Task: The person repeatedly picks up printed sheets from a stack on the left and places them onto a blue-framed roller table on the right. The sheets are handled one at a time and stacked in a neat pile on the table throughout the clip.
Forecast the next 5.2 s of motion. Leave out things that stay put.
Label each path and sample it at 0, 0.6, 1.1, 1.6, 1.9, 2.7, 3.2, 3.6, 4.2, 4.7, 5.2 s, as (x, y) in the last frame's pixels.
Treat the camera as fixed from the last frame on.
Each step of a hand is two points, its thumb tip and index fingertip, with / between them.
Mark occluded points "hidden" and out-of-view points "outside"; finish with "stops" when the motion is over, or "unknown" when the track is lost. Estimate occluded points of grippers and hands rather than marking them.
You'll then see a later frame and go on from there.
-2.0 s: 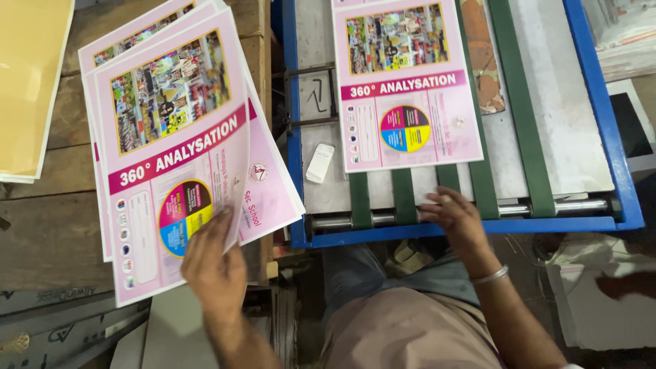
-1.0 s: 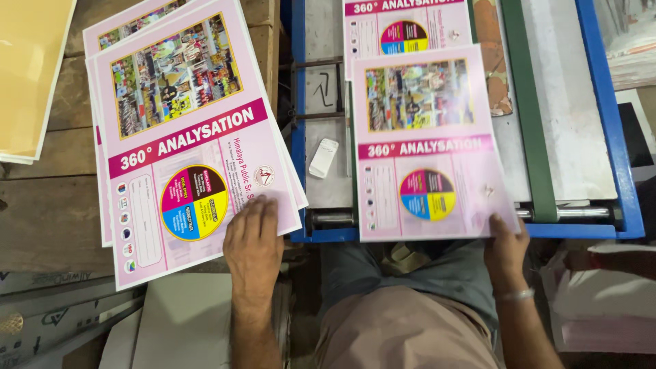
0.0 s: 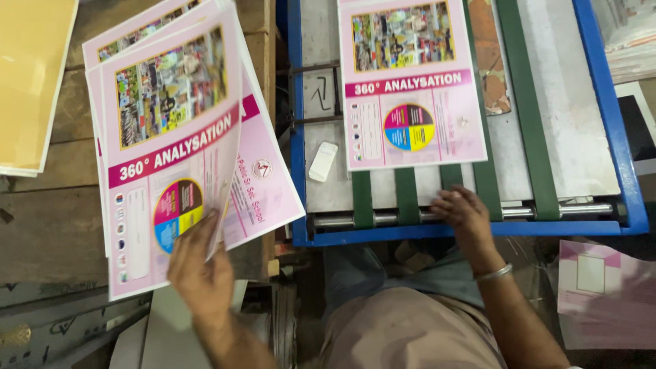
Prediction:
pink printed sheet: (172, 152) (365, 128) (424, 152) (418, 116) (403, 16) (403, 16) (403, 16) (403, 16) hidden hidden hidden
pink printed sheet: (264, 179) (264, 179) (264, 179) (264, 179) (184, 149) (421, 108) (418, 148) (416, 108) (402, 18) stops
pink printed sheet: hidden hidden hidden hidden hidden (187, 141) (187, 141) (187, 141) (273, 142) (422, 115) (419, 146)
left hand: (221, 239)/(215, 212) (315, 225)/(299, 198) (278, 223)/(276, 204) (278, 231)/(276, 204) (237, 234)/(235, 208) (275, 220)/(273, 188) (276, 223)/(268, 196) (279, 232)/(271, 203) (374, 239)/(365, 202) (272, 226)/(268, 196) (273, 220)/(266, 198)
right hand: (456, 191)/(451, 182) (468, 178)/(467, 170) (499, 222)/(502, 210) (480, 174)/(483, 172) (468, 182)/(463, 176) (490, 171)/(491, 161) (489, 219)/(491, 208) (475, 175)/(477, 169) (386, 220)/(370, 206) (491, 175)/(497, 161) (488, 220)/(493, 207)

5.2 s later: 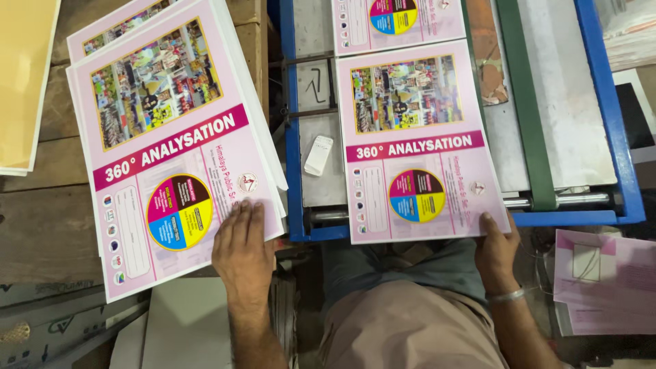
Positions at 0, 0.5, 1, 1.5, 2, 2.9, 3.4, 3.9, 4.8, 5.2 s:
pink printed sheet: (415, 145) (410, 99) (394, 14) (394, 14) (394, 14) hidden hidden hidden hidden hidden
pink printed sheet: (172, 149) (165, 153) (264, 148) (419, 110) (415, 141) (400, 87) (400, 87) (400, 87) (400, 87) hidden
pink printed sheet: hidden hidden (161, 144) (161, 144) (161, 144) (154, 177) (329, 131) (418, 136) (418, 22) outside
left hand: (265, 225)/(257, 202) (223, 240)/(219, 210) (383, 246)/(370, 205) (259, 222)/(253, 197) (268, 227)/(254, 202) (209, 247)/(198, 219) (331, 245)/(309, 213) (271, 219)/(262, 198) (260, 267)/(253, 223) (204, 215)/(193, 194)
right hand: (485, 216)/(490, 203) (481, 175)/(494, 171) (382, 215)/(367, 203) (492, 173)/(499, 155) (486, 214)/(492, 198) (445, 190)/(436, 180) (432, 183)/(430, 170) (485, 206)/(491, 191) (461, 142)/(455, 137) (443, 158)/(433, 155)

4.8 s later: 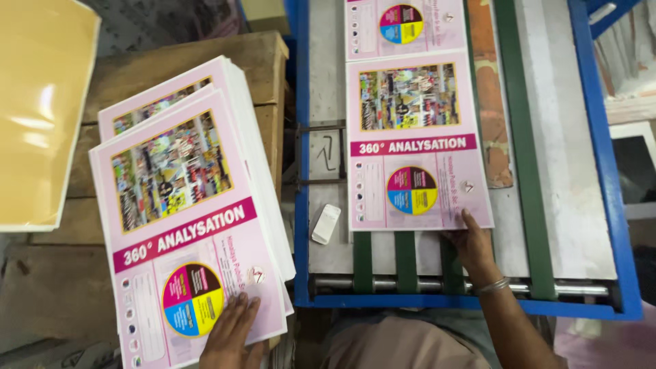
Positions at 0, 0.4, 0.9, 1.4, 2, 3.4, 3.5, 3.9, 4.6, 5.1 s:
pink printed sheet: (413, 145) (398, 174) (398, 174) (398, 174) (398, 174) hidden hidden hidden hidden hidden
pink printed sheet: (187, 234) (181, 238) (338, 216) (408, 237) (388, 168) (388, 168) (388, 168) (388, 168) hidden hidden
pink printed sheet: hidden hidden (163, 245) (163, 245) (168, 271) (409, 257) (410, 242) (390, 192) stops
pink printed sheet: hidden hidden hidden hidden hidden (177, 237) (177, 237) (177, 245) (356, 194) (418, 228)
left hand: (259, 343)/(254, 298) (205, 310)/(195, 291) (323, 328)/(305, 298) (254, 316)/(245, 298) (242, 329)/(241, 297) (254, 302)/(255, 292) (257, 305)/(255, 292) (242, 319)/(242, 295) (295, 324)/(279, 295) (263, 309)/(257, 289)
right hand: (464, 211)/(458, 204) (445, 233)/(435, 226) (433, 248)/(432, 241) (478, 269)/(482, 257) (462, 230)/(458, 221) (483, 263)/(487, 253) (481, 248)/(487, 244) (461, 249)/(459, 238) (451, 250)/(452, 235) (486, 293)/(490, 278)

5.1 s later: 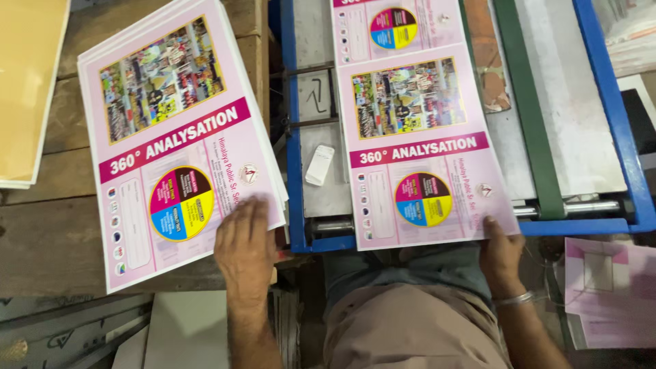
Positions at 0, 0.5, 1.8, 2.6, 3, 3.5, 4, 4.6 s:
pink printed sheet: (418, 151) (412, 108) (390, 7) (390, 7) hidden hidden hidden hidden
pink printed sheet: (176, 141) (176, 141) (424, 129) (408, 101) (378, 11) stops
pink printed sheet: hidden hidden (169, 135) (178, 142) (217, 139) (402, 99) (420, 146) (409, 94)
left hand: (268, 222)/(262, 198) (264, 229)/(260, 203) (264, 213)/(257, 190) (265, 228)/(259, 202) (293, 225)/(287, 193) (278, 215)/(259, 185) (264, 223)/(262, 201) (266, 229)/(260, 200)
right hand: (487, 217)/(490, 205) (472, 169)/(475, 162) (500, 190)/(504, 176) (475, 167)/(468, 164) (412, 205)/(400, 187) (473, 165)/(478, 152) (486, 220)/(490, 206) (465, 173)/(457, 171)

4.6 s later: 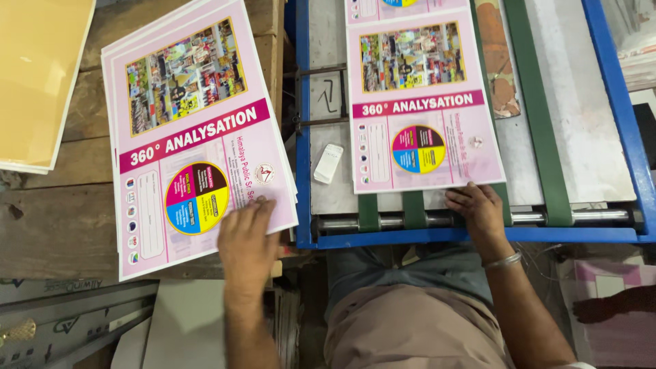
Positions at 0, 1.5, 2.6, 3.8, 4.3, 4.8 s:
pink printed sheet: (418, 104) (409, 31) hidden hidden hidden hidden
pink printed sheet: (195, 136) (424, 149) (427, 51) (427, 51) hidden hidden
pink printed sheet: hidden (193, 133) (300, 120) (421, 113) (431, 53) (431, 53)
pink printed sheet: hidden hidden (155, 136) (155, 136) (206, 137) (346, 128)
left hand: (273, 230)/(269, 201) (266, 218)/(270, 196) (387, 249)/(373, 211) (273, 221)/(271, 199) (278, 225)/(277, 202) (318, 223)/(298, 194)
right hand: (470, 183)/(463, 181) (490, 221)/(492, 211) (403, 204)/(394, 189) (483, 181)/(484, 175) (428, 207)/(416, 193) (462, 175)/(459, 166)

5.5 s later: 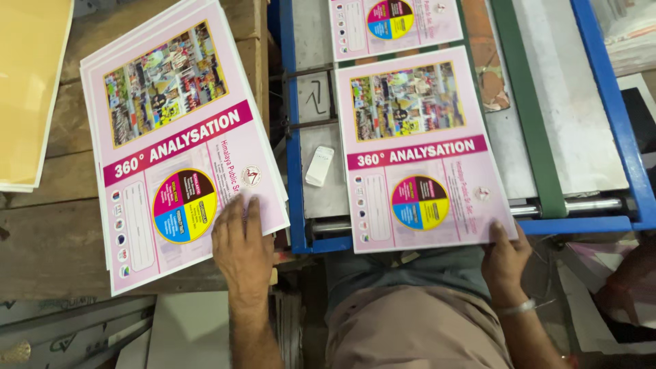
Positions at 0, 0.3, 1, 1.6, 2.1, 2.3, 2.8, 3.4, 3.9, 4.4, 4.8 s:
pink printed sheet: (416, 153) (413, 115) (395, 19) (395, 19) (395, 19) (395, 19) hidden hidden hidden hidden hidden
pink printed sheet: (178, 145) (178, 145) (245, 154) (424, 123) (416, 134) (413, 113) (387, 51) (387, 51) (387, 51) (387, 51) hidden
pink printed sheet: hidden hidden (183, 144) (183, 144) (183, 144) (183, 144) (173, 148) (270, 123) (426, 122) (414, 102) (403, 69)
left hand: (264, 227)/(254, 201) (263, 225)/(256, 204) (348, 235)/(345, 203) (268, 221)/(261, 196) (267, 229)/(264, 207) (271, 233)/(265, 205) (236, 235)/(236, 208) (363, 236)/(349, 205) (260, 220)/(254, 198) (260, 232)/(259, 206) (231, 230)/(226, 202)
right hand: (496, 224)/(498, 214) (486, 173)/(485, 171) (387, 224)/(368, 206) (501, 182)/(506, 170) (485, 201)/(488, 192) (477, 176)/(477, 171) (416, 198)/(405, 188) (379, 181)/(371, 174) (500, 186)/(504, 171) (482, 160)/(488, 160) (438, 174)/(429, 170)

